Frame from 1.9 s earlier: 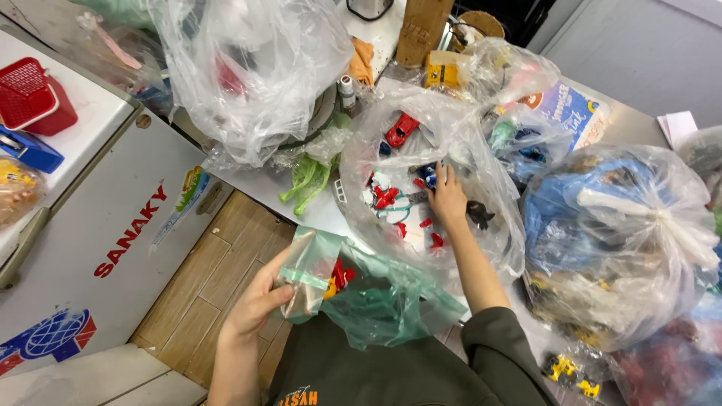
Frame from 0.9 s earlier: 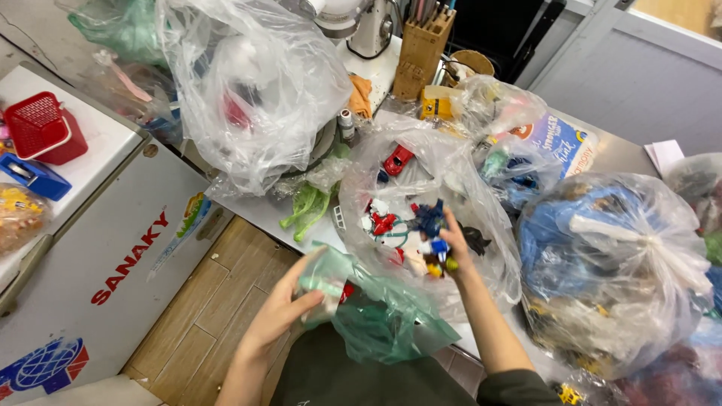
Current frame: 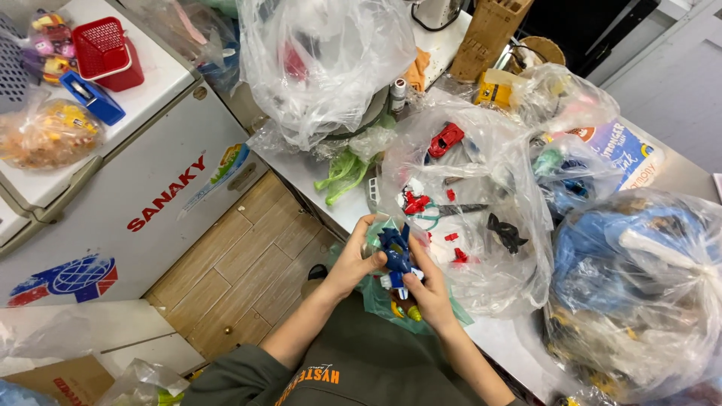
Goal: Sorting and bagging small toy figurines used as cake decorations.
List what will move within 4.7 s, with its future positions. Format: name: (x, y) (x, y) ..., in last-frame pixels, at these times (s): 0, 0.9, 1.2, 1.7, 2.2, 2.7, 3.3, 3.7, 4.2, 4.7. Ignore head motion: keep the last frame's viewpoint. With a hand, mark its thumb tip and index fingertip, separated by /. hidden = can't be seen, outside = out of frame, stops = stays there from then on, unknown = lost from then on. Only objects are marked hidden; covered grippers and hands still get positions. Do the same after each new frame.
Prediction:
green plastic bag: (400, 284) (396, 295) (392, 297) (405, 293) (408, 306) (403, 302) (405, 298) (407, 298) (407, 303) (411, 304)
dark blue toy jet: (394, 242) (392, 252) (371, 248) (343, 248) (394, 272) (397, 269) (399, 267) (396, 272) (387, 272) (384, 276)
blue and white toy plane: (398, 275) (415, 286) (407, 291) (399, 281) (436, 276) hidden hidden hidden hidden hidden
left hand: (385, 256)/(384, 221) (380, 283)/(389, 233) (357, 247)/(377, 229) (343, 236)/(353, 240) (374, 251)/(390, 247) (379, 252)/(389, 242) (385, 265)/(387, 248) (387, 275)/(381, 260) (387, 276)/(378, 257) (387, 282)/(386, 257)
right hand: (408, 275)/(407, 234) (397, 283)/(409, 267) (393, 289)/(400, 271) (389, 287)/(393, 267) (445, 284)/(421, 253) (416, 288)/(406, 256) (389, 304)/(415, 261) (396, 290)/(411, 259) (406, 280)/(401, 258) (405, 288)/(399, 273)

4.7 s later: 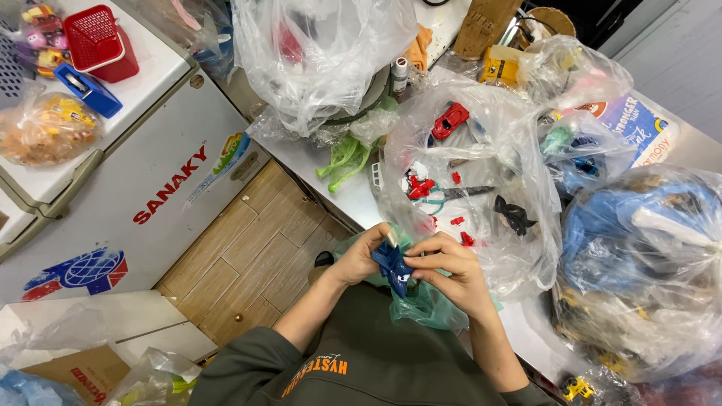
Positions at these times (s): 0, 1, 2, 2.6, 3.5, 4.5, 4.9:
green plastic bag: (420, 293) (420, 293) (421, 290) (425, 291) (415, 281) (362, 253) (372, 254)
dark blue toy jet: (393, 266) (394, 261) (397, 270) (404, 255) (391, 263) (348, 246) (355, 232)
left hand: (395, 271)/(394, 246) (399, 264)/(398, 244) (397, 279)/(410, 247) (400, 263)/(408, 231) (363, 250)/(374, 226) (304, 241)/(315, 228) (321, 242)/(328, 224)
right hand: (414, 278)/(408, 263) (416, 283)/(412, 262) (416, 274)/(404, 249) (426, 257)/(418, 240) (388, 269)/(392, 251) (408, 120)/(411, 107) (433, 151)/(439, 140)

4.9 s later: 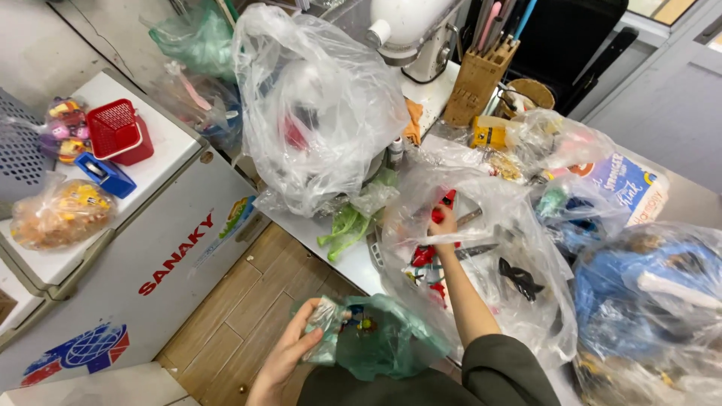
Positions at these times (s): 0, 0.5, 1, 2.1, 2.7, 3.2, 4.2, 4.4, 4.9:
green plastic bag: (372, 336) (411, 365) (430, 374) (395, 363) (408, 365) (395, 363) (411, 370) (413, 380) (374, 361)
brown and yellow toy figure: (365, 325) (406, 359) hidden hidden hidden hidden hidden hidden hidden
dark blue toy plane: hidden (472, 299) hidden (397, 367) hidden hidden hidden hidden hidden
red toy plane: (439, 214) (488, 303) (416, 349) (383, 364) (409, 373) (399, 360) (410, 373) hidden hidden
yellow toy plane: hidden hidden hidden (430, 238) (390, 349) (376, 349) hidden hidden hidden
red and white toy plane: (422, 256) (422, 256) (422, 256) (422, 256) (422, 256) (422, 256) (463, 316) (415, 367) (385, 373)
left hand: (320, 328)/(328, 305) (375, 349)/(386, 323) (384, 339)/(400, 305) (333, 342)/(351, 318) (359, 330)/(376, 308) (334, 343)/(349, 319) (365, 346)/(380, 327) (380, 358)/(395, 331) (351, 338)/(355, 315)
right hand: (428, 215)/(433, 205) (495, 296)/(486, 278) (416, 355)/(415, 328) (426, 247)/(432, 228) (403, 354)/(393, 315) (419, 248)/(437, 237) (458, 319)/(440, 292) (396, 369)/(384, 353) (376, 328)/(379, 300)

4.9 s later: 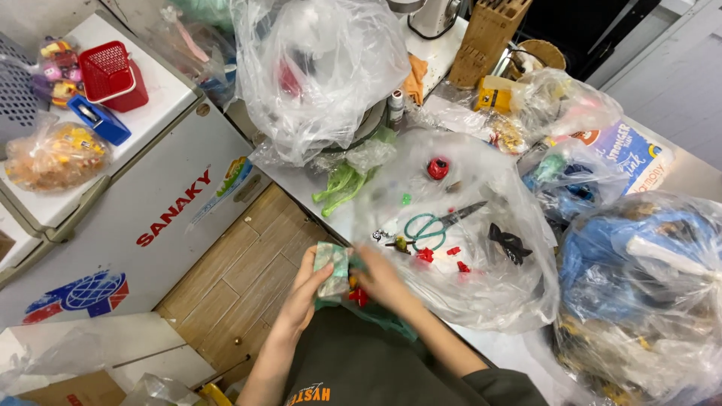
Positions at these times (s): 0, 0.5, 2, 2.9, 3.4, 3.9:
green plastic bag: (350, 288) (353, 289) (384, 310) (376, 306) (378, 302) (383, 301)
red and white toy plane: (358, 295) (359, 286) (393, 308) (385, 312) (388, 307) (391, 302)
small yellow and black toy: (399, 242) hidden (396, 244) (414, 245) (405, 260) (387, 290)
left hand: (328, 264)/(334, 247) (337, 260)/(336, 254) (351, 302)/(361, 272) (350, 298)/(360, 268) (361, 301)/(375, 267) (355, 293)/(367, 266)
right hand: (356, 266)/(362, 241) (366, 236)/(381, 223) (409, 250)/(393, 230) (409, 250)/(413, 242) (369, 301)/(360, 285) (455, 293)/(466, 284)

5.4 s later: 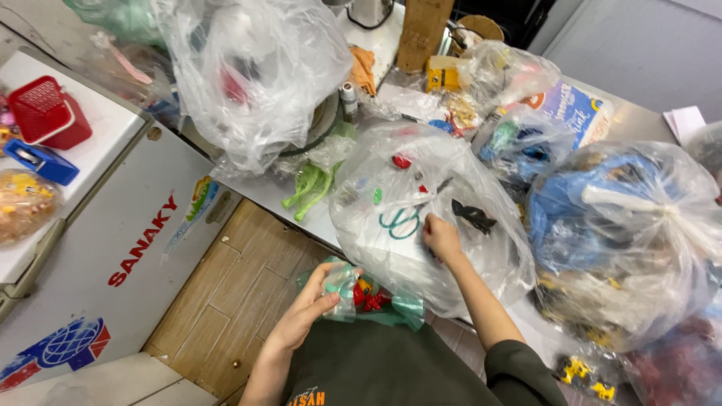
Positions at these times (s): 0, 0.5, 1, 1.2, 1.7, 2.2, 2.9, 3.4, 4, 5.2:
green plastic bag: (363, 297) (349, 298) (343, 293) (344, 296) (351, 295) (336, 291) (348, 300) (360, 305) (356, 298) (324, 286)
large clear plastic bag: (431, 217) (431, 217) (431, 217) (431, 217) (416, 210) (426, 213) stops
red and white toy plane: (371, 300) (358, 301) (356, 301) (355, 302) (352, 302) (344, 296) hidden hidden hidden hidden
small yellow and black toy: (364, 286) (350, 289) (348, 289) (348, 289) (346, 288) (336, 282) hidden hidden hidden hidden
small red toy parts: hidden (423, 187) (359, 294) hidden hidden hidden hidden hidden hidden hidden
brown, yellow and white toy: hidden (339, 192) (339, 192) (339, 192) hidden hidden (387, 280) (359, 307) (357, 297) (325, 270)
tiny red toy piece: hidden hidden hidden hidden hidden (360, 210) (360, 210) (360, 210) (373, 238) hidden
left hand: (337, 294)/(345, 265) (324, 297)/(332, 270) (311, 272)/(331, 251) (313, 278)/(334, 249) (309, 280)/(322, 255) (303, 282)/(315, 257) (329, 295)/(344, 261) (317, 302)/(333, 269) (309, 290)/(324, 262) (296, 286)/(304, 261)
right hand: (426, 231)/(427, 227) (419, 186)/(426, 187) (369, 291)/(373, 286) (339, 286)/(332, 273) (327, 193)/(307, 182) (353, 202)/(351, 183) (401, 291)/(380, 274) (373, 208)/(375, 207) (373, 243)/(373, 238) (408, 178)/(408, 175)

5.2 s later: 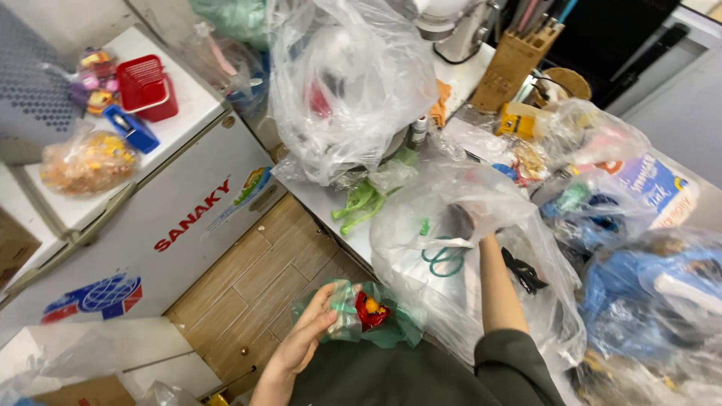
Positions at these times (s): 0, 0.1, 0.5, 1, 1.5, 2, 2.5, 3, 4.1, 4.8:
green plastic bag: (361, 316) (366, 310) (383, 311) (385, 319) (391, 324) (398, 331) (393, 329) (380, 331) (376, 336) (316, 346)
red toy car: hidden hidden (409, 305) (406, 314) (402, 325) (413, 337) (401, 334) (385, 338) (375, 337) (294, 353)
black caped figurine: (523, 272) (523, 272) (523, 272) (523, 272) (523, 272) (513, 304) (559, 263) (602, 223) stops
left hand: (335, 310)/(345, 285) (337, 302)/(348, 277) (376, 308)/(392, 281) (350, 307)/(366, 278) (346, 307)/(366, 282) (360, 311)/(380, 288) (354, 311)/(373, 287) (337, 322)/(355, 293) (333, 316)/(350, 294) (282, 321)/(306, 305)
right hand: (456, 219)/(456, 215) (463, 236)/(462, 229) (395, 317)/(394, 301) (373, 328)/(372, 306) (498, 279)/(513, 262) (549, 318)/(549, 297) (609, 276)/(614, 269) (415, 232)/(415, 218) (409, 250)/(410, 243) (502, 361)/(559, 380)

